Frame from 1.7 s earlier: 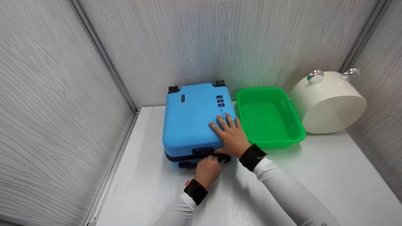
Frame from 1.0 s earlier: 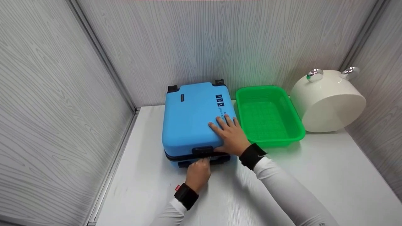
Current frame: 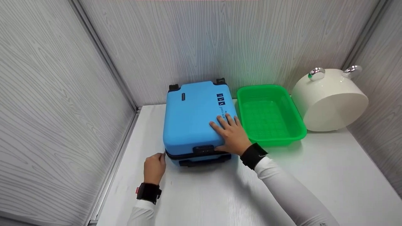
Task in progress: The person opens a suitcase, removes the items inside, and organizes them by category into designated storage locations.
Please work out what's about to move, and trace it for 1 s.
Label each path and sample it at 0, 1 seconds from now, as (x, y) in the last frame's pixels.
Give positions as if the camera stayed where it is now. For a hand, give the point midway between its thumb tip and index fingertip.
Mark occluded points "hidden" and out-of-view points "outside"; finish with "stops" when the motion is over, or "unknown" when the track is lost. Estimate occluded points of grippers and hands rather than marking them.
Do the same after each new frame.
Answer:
right hand: (210, 133) (211, 162)

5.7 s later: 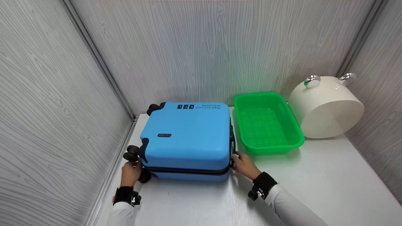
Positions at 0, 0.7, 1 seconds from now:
left hand: (138, 158) (138, 144) (137, 145)
right hand: (229, 152) (208, 154) (199, 153)

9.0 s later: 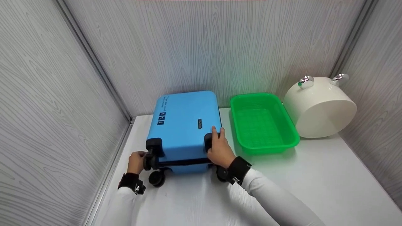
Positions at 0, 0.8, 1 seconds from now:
right hand: (210, 135) (216, 132) (224, 122)

